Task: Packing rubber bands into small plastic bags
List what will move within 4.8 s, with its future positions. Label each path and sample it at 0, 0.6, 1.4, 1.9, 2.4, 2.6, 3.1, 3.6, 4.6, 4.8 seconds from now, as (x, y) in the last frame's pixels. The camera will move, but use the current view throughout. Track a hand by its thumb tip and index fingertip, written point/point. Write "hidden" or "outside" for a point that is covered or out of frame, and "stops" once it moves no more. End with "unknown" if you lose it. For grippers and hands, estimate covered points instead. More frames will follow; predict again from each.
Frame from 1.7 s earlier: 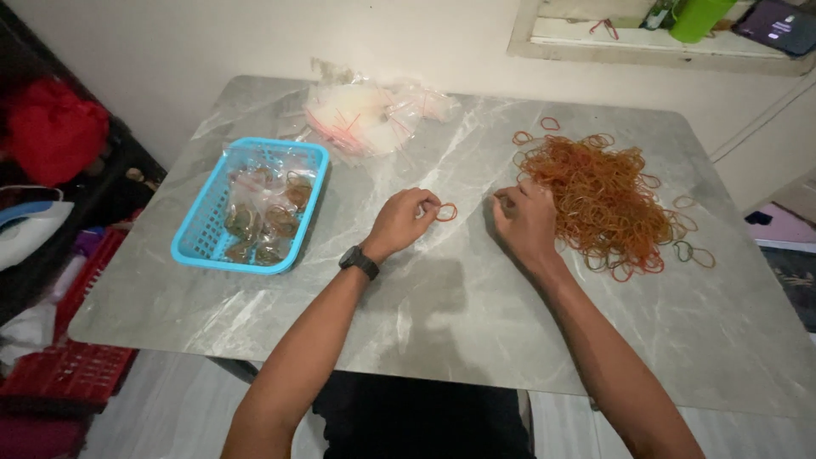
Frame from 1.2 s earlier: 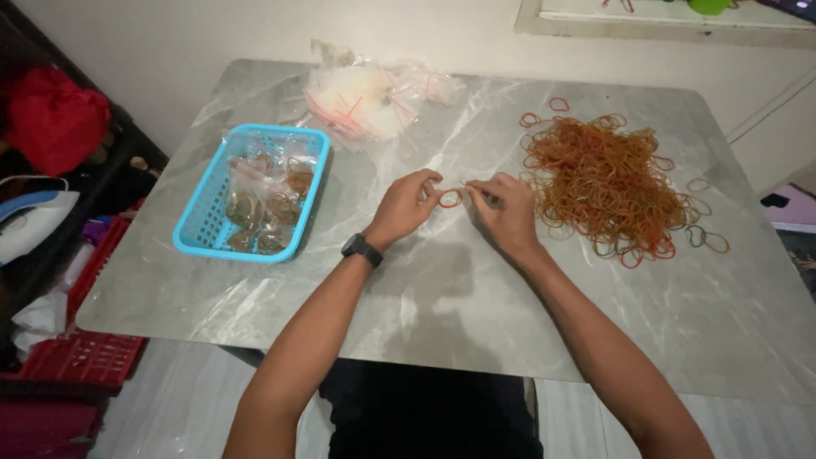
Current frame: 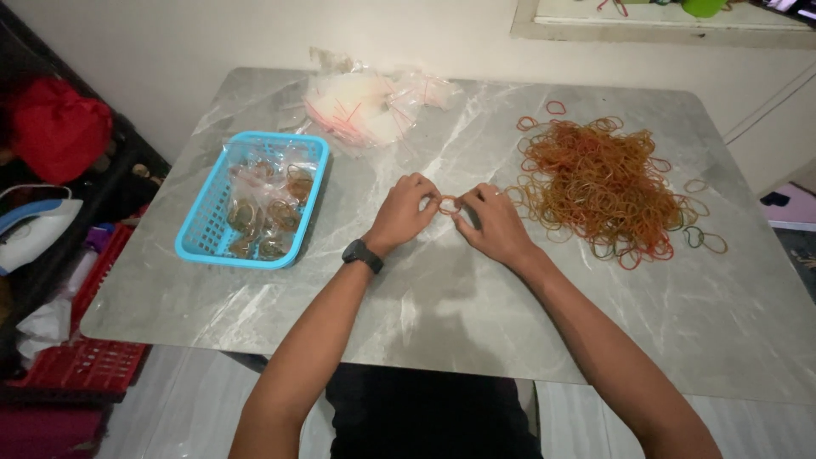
left hand: (437, 202)/(438, 202) (436, 194)/(437, 194) (440, 189)/(440, 181) (441, 195)/(441, 184) (440, 199)/(442, 188) (440, 199)/(441, 189) (440, 201)/(442, 189) (439, 201)/(441, 190) (461, 220)/(461, 205) (456, 211)/(450, 207)
right hand: (455, 219)/(455, 206) (523, 191)/(531, 198) (460, 216)/(455, 202) (457, 221)/(450, 209) (485, 206)/(479, 180) (510, 192)/(518, 170) (522, 188)/(526, 187) (523, 182)/(526, 171) (468, 215)/(467, 170) (469, 211)/(470, 175)

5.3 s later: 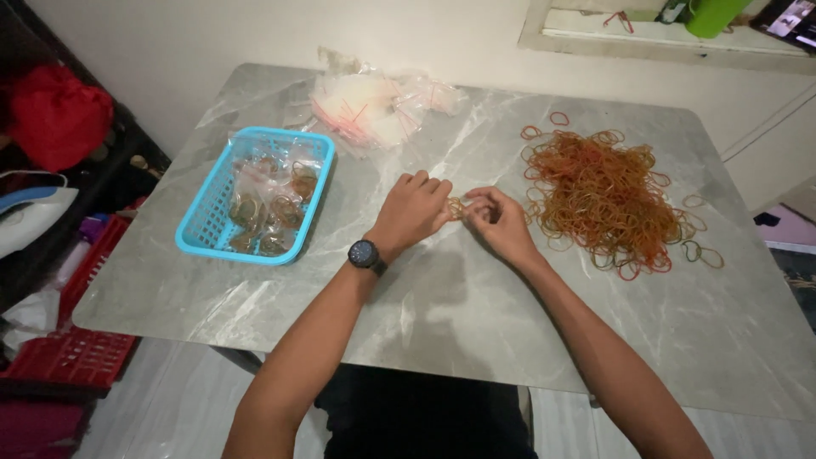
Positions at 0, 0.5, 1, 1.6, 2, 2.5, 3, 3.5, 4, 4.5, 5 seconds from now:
left hand: (448, 206)/(442, 198) (447, 207)/(446, 199) (449, 206)/(447, 200) (435, 195)/(436, 189) (429, 196)/(429, 195) (430, 202)/(429, 199) (433, 204)/(436, 199) (431, 199)/(432, 195) (440, 209)/(447, 216) (433, 208)/(438, 210) (441, 208)/(445, 209)
right hand: (469, 216)/(464, 196) (469, 219)/(464, 203) (476, 218)/(476, 201) (529, 208)/(531, 209) (506, 203)/(506, 195) (474, 210)/(472, 204) (475, 200)/(472, 190) (455, 223)/(452, 209) (455, 228)/(456, 215) (460, 225)/(464, 213) (486, 220)/(495, 199)

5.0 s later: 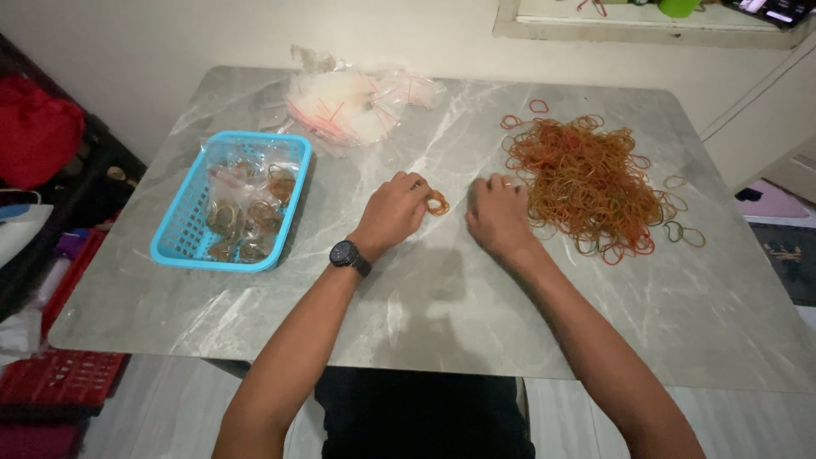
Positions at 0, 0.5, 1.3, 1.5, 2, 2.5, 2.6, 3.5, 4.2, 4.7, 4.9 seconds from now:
left hand: (422, 203)/(426, 203) (423, 200)/(428, 199) (442, 205)/(437, 203) (439, 198)/(435, 201) (438, 202)/(432, 202) (435, 196)/(431, 190) (438, 197)/(434, 184) (434, 200)/(430, 200) (431, 203)/(421, 207) (428, 196)/(418, 196) (426, 196)/(417, 194)
right hand: (469, 212)/(477, 191) (484, 210)/(492, 206) (448, 208)/(449, 203) (446, 205)/(449, 199) (455, 194)/(455, 189) (459, 193)/(461, 183) (457, 193)/(459, 184) (440, 213)/(446, 190) (449, 208)/(448, 202) (483, 193)/(489, 186) (513, 183)/(523, 185)

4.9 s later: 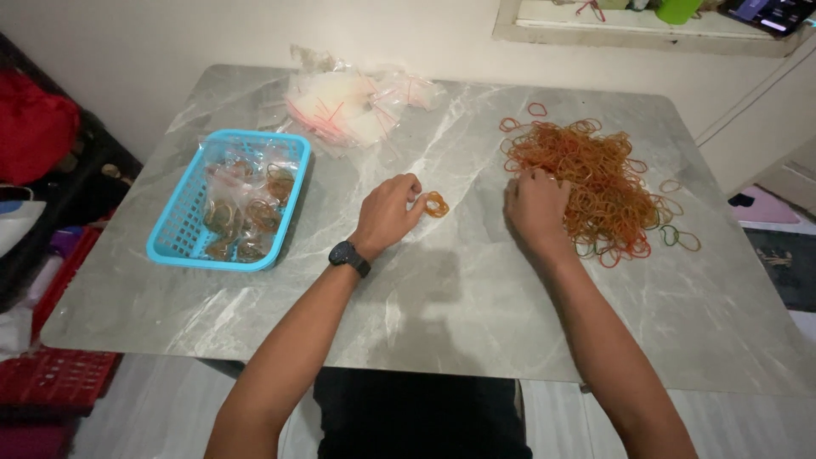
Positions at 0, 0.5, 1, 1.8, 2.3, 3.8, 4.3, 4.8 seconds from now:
small clear plastic bag: hidden hidden hidden (405, 176) (435, 195) (439, 201) (438, 202) (435, 196)
left hand: (426, 197)/(416, 195) (423, 195)/(416, 193) (389, 185)/(389, 166) (405, 178)/(411, 176) (424, 187)/(435, 196) (437, 201)/(442, 164) (435, 191)/(434, 187) (420, 180)/(424, 169)
right hand: (512, 184)/(521, 187) (457, 208)/(462, 205) (437, 209)/(441, 206) (444, 204)/(453, 168) (448, 201)/(453, 173) (452, 196)/(458, 182) (450, 203)/(443, 197) (450, 197)/(448, 192)

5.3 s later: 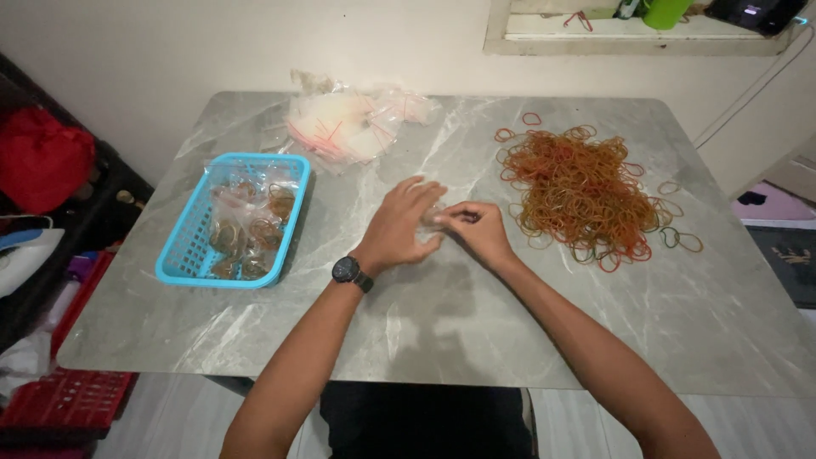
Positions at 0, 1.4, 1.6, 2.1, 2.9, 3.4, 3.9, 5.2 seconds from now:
small clear plastic bag: (433, 219) (411, 199) (412, 199) (430, 212) (439, 212) (393, 186) (386, 182) (433, 212)
left hand: (440, 240)/(446, 191) (418, 208)/(417, 188) (419, 209)/(417, 189) (430, 221)/(434, 197) (436, 230)/(439, 197) (412, 183)/(394, 168) (408, 180)/(392, 162) (433, 228)/(437, 198)

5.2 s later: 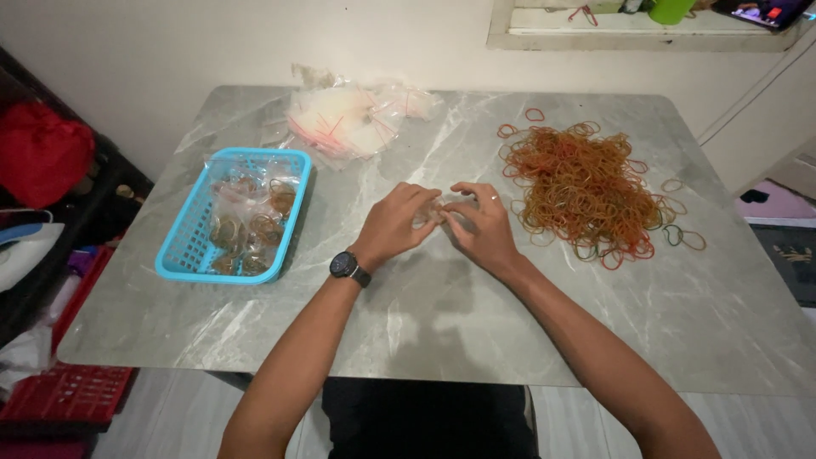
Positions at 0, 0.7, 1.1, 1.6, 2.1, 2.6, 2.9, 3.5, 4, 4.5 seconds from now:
small clear plastic bag: (435, 208) (419, 198) (398, 179) (396, 183) (398, 190) (433, 209) stops
left hand: (435, 224)/(440, 194) (432, 207)/(427, 180) (417, 181)/(403, 162) (409, 177)/(403, 169) (418, 190)/(408, 173) (437, 219)/(438, 192) (438, 227)/(443, 197) (442, 227)/(446, 201) stops
right hand: (445, 213)/(447, 210) (456, 206)/(445, 189) (436, 228)/(438, 215) (444, 222)/(440, 219) (450, 207)/(449, 205) (453, 203)/(453, 200) (439, 216)/(439, 213) (445, 213)/(442, 210) (445, 205)/(451, 206) (438, 222)/(435, 220)

